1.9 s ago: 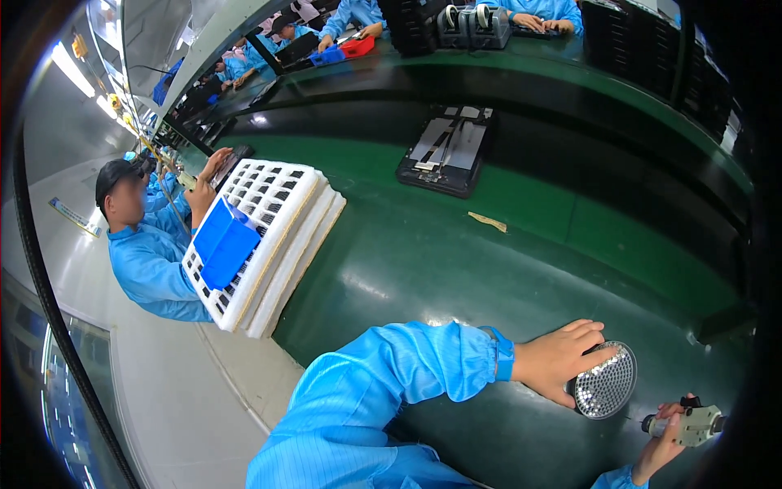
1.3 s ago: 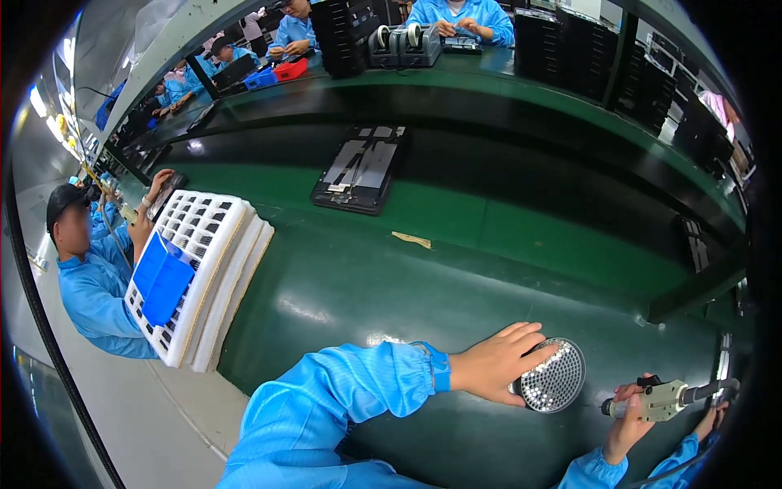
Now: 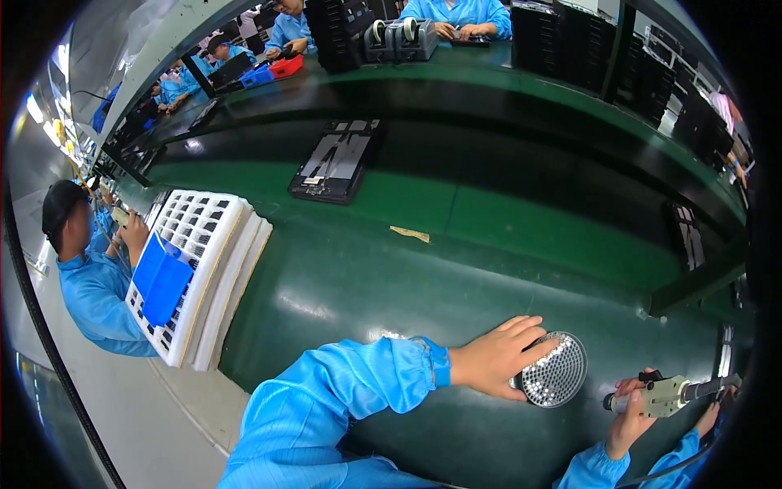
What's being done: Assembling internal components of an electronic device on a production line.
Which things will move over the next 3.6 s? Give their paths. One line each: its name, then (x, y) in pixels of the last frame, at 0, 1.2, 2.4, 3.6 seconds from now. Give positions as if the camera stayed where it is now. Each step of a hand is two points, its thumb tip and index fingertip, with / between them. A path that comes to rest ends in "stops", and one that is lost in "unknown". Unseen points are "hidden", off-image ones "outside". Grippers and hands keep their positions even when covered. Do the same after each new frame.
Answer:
pale green electric screwdriver: (662, 396) (668, 371) stops
right hand: (634, 390)/(649, 367) (649, 359)/(655, 353) (645, 362)/(653, 353) (642, 365)/(657, 340)

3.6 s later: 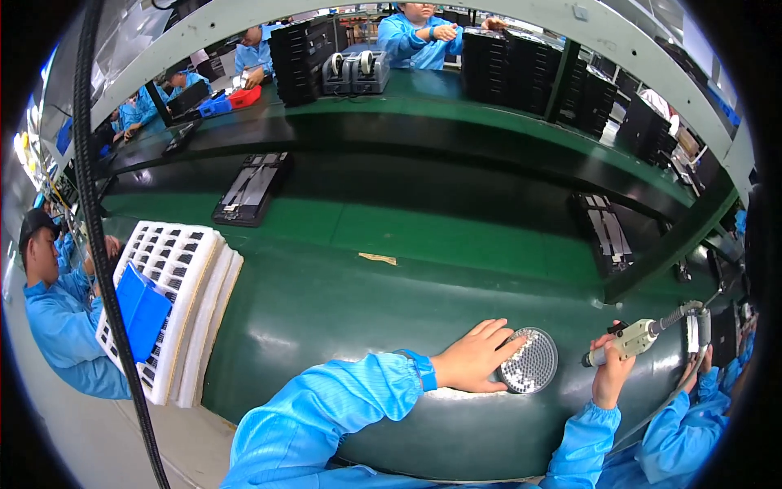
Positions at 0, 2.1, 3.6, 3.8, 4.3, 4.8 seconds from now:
pale green electric screwdriver: (633, 339) (644, 373) (640, 364) (640, 361) (628, 360) (625, 361)
left hand: (503, 385)/(525, 337) (515, 389)/(530, 340) (514, 388)/(537, 339) (509, 385)/(532, 339) (546, 288)/(548, 269) (532, 253)/(549, 230)
right hand: (608, 343)/(618, 321) (601, 371)/(616, 350) (613, 358)/(624, 345) (609, 353)/(622, 343) (599, 354)/(614, 342) (599, 356)/(613, 342)

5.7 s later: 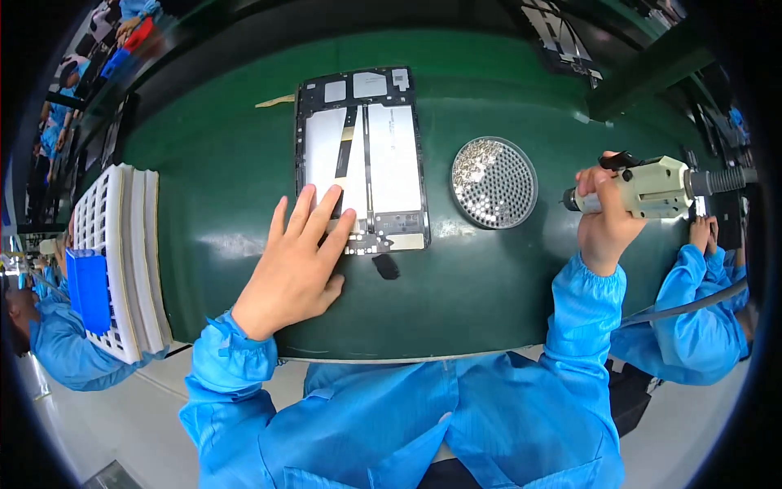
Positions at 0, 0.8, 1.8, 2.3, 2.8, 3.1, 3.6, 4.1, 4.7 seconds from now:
pale green electric screwdriver: (654, 188) (651, 186) (658, 191) (621, 211) (493, 197) (485, 195) (515, 199) (573, 166) (565, 163)
open tablet chassis with straight flex cables: (360, 161) (365, 156) (372, 148) (360, 138) (347, 148) (348, 150) (351, 146) (357, 137) (359, 139)
left hand: (328, 260)/(354, 218) (376, 282)/(388, 268) (391, 257)/(399, 240) (406, 250)/(425, 230) (410, 252)/(427, 233) (411, 255)/(425, 235) (414, 249)/(427, 231) (411, 249)/(425, 233) (411, 246)/(425, 226)
right hand: (599, 173)/(610, 153) (599, 171)/(607, 150) (605, 176)/(611, 151) (564, 218)/(579, 164) (469, 232)/(482, 177) (465, 226)/(474, 176) (487, 228)/(492, 175) (527, 177)/(544, 132) (520, 173)/(538, 133)

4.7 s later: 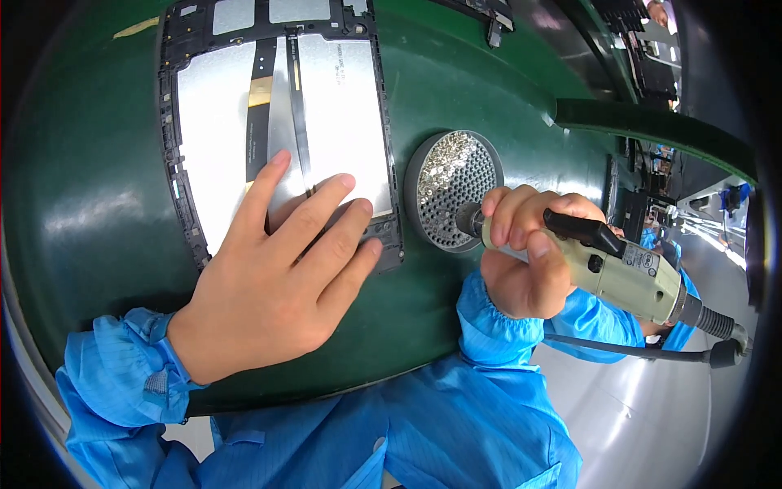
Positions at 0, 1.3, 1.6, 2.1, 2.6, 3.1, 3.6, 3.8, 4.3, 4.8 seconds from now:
pale green electric screwdriver: (605, 267) (536, 446) (609, 389) (630, 302) (625, 292) (626, 282) (616, 270) (613, 267) (611, 255) (607, 260)
open tablet chassis with straight flex cables: (281, 128) (254, 138) (259, 147) (278, 147) (300, 141) (283, 164) (123, 158) hidden hidden hidden
open tablet chassis with curved black cable: (480, 7) (480, 7) (480, 7) (480, 7) (480, 7) (480, 7) (480, 7) (480, 7) outside outside
left hand: (334, 280)/(357, 255) (330, 288)/(337, 254) (328, 290)/(340, 274) (312, 294)/(316, 284) (290, 305)/(317, 278) (272, 291)/(266, 212) (207, 282)/(158, 212) (81, 157)/(77, 73) outside outside
right hand: (539, 243)/(575, 194) (406, 396)/(466, 355) (537, 368)/(585, 314) (589, 276)/(617, 235) (589, 273)/(615, 231) (585, 255)/(607, 222) (576, 242)/(598, 217) (574, 241)/(597, 218) (573, 230)/(596, 210) (572, 237)/(596, 218)

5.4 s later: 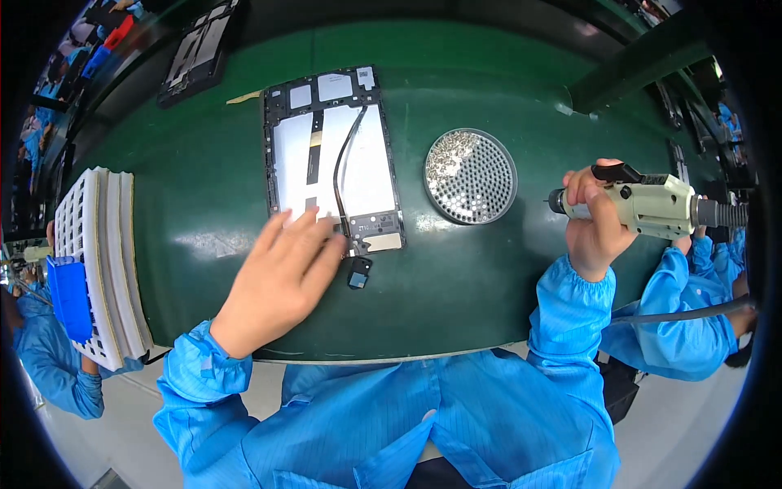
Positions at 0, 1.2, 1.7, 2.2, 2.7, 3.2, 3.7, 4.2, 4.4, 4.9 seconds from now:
pale green electric screwdriver: (648, 205) (647, 209) (622, 208) (594, 200) (588, 199) (599, 214) (497, 214) (484, 208) (489, 211) (482, 210)
open tablet chassis with curved black cable: (332, 161) (331, 160) (333, 158) (338, 154) (348, 163) (349, 163) (353, 171) stops
left hand: (318, 271)/(330, 236) (376, 261)/(377, 247) (378, 264)/(374, 253) (380, 257)/(395, 223) (395, 263)/(413, 238) (396, 265)/(416, 247) stops
right hand: (594, 188)/(602, 158) (592, 192)/(603, 160) (558, 206)/(579, 164) (540, 211)/(557, 171) (537, 209)/(553, 170) (556, 223)/(577, 168) (474, 246)/(477, 183) (463, 240)/(464, 181) (464, 243)/(470, 183) (455, 238)/(460, 189)

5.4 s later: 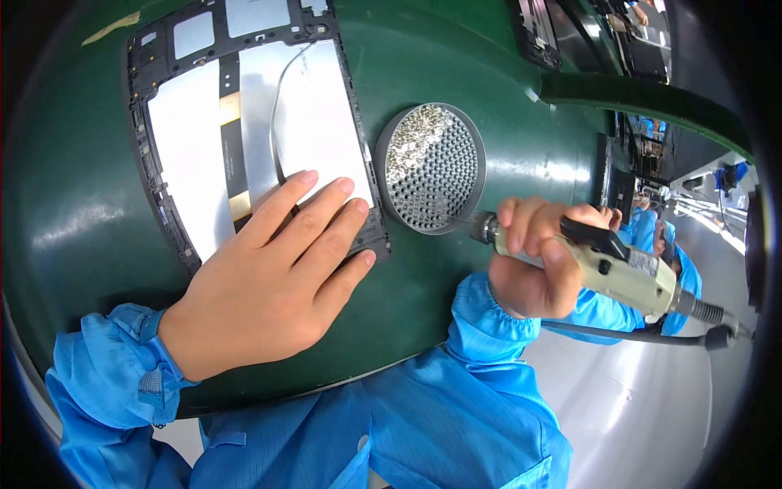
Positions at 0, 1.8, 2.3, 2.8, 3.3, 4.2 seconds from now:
pale green electric screwdriver: (605, 267) (558, 393) (524, 397) (614, 363) (619, 301) (630, 283)
left hand: (327, 288)/(352, 259) (315, 291)/(315, 279) (312, 300)/(318, 276) (331, 280)/(335, 267) (305, 275)/(312, 277) (290, 297)/(318, 267)
right hand: (559, 255)/(586, 207) (455, 381)/(507, 331) (410, 364)/(449, 322) (534, 342)/(584, 287) (561, 283)/(598, 237) (589, 270)/(618, 230)

